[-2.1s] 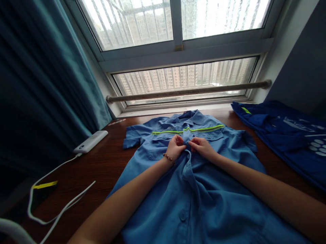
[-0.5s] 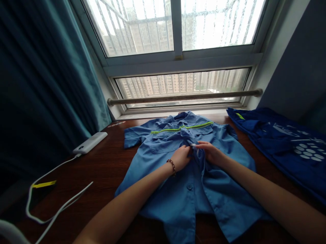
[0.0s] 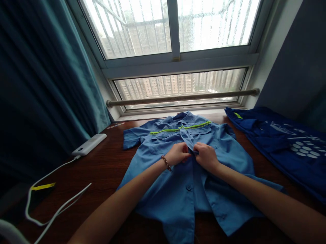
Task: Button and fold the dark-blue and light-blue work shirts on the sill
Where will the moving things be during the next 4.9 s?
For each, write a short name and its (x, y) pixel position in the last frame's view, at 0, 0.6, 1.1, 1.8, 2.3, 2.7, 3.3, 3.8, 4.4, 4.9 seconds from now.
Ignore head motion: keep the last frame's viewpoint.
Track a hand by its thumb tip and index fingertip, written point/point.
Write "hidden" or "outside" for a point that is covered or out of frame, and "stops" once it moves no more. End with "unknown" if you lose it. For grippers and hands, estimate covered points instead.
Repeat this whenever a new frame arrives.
light-blue work shirt with neon stripe: (190, 161) (190, 163) (189, 163) (189, 164) (189, 164) (189, 166) (189, 162) (188, 152) stops
left hand: (192, 157)/(189, 155) (190, 155)/(188, 153) (188, 154)/(184, 152) (190, 154)/(186, 155) (189, 154)/(183, 149) (193, 153)/(190, 151) (189, 149)/(188, 149) (187, 138)/(183, 137) (183, 160)/(183, 157) (188, 166)/(189, 165)
right hand: (198, 154)/(195, 154) (195, 158)/(187, 153) (189, 149)/(185, 152) (188, 156)/(190, 156) (187, 151)/(191, 154) (190, 149)/(195, 153) (204, 190)/(209, 180) (207, 182)/(214, 183) (196, 167)/(199, 167) (196, 165)/(190, 164)

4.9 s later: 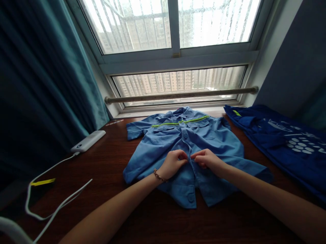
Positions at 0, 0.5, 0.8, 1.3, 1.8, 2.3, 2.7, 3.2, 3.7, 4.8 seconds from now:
left hand: (188, 161)/(189, 161) (189, 159)/(189, 158) (191, 165)/(190, 162) (191, 162)/(191, 160) (189, 157)/(189, 156) (193, 160)/(188, 156) (190, 157)/(184, 155) (192, 160)/(186, 154) (183, 152)/(180, 148) (195, 181)/(191, 178)
right hand: (195, 160)/(190, 159) (193, 158)/(187, 160) (192, 160)/(188, 163) (194, 161)/(189, 161) (194, 156)/(192, 157) (193, 158)/(192, 159) (190, 160)/(192, 159) (190, 156)/(193, 159) (188, 184)/(191, 176) (196, 147)/(197, 150)

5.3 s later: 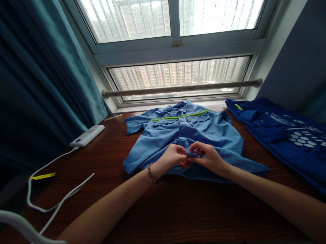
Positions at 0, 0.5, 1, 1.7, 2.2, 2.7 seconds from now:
left hand: (194, 158)/(190, 157) (194, 155)/(191, 155) (194, 157)/(190, 155) (194, 152)/(191, 153) (191, 150)/(185, 149) (193, 157)/(190, 150)
right hand: (190, 158)/(190, 153) (193, 150)/(192, 151) (193, 152)/(190, 149) (192, 152)/(191, 148) (191, 156)/(191, 150) (196, 155)/(197, 151)

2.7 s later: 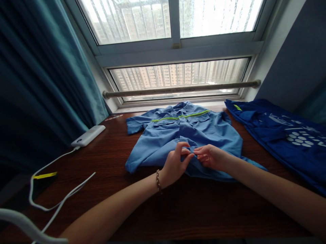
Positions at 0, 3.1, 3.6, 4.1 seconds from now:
light-blue work shirt with neon stripe: (186, 139) (189, 157) stops
left hand: (193, 156)/(190, 149) (154, 124)/(151, 121) (169, 128)/(166, 124) (168, 128)/(166, 124)
right hand: (196, 154)/(197, 151) (228, 116)/(230, 112) unknown

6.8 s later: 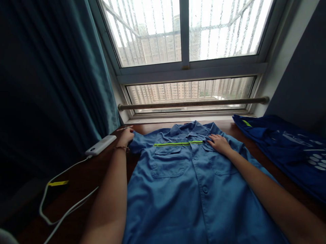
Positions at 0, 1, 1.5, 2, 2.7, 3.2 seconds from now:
light-blue work shirt with neon stripe: (199, 176) (197, 174) (196, 172) (199, 157) (205, 164) (209, 167)
left hand: (137, 135)/(136, 132) (174, 141)/(170, 137) (159, 137)/(157, 135) (160, 106)/(160, 104) (157, 158)/(159, 158) (148, 182)/(149, 182)

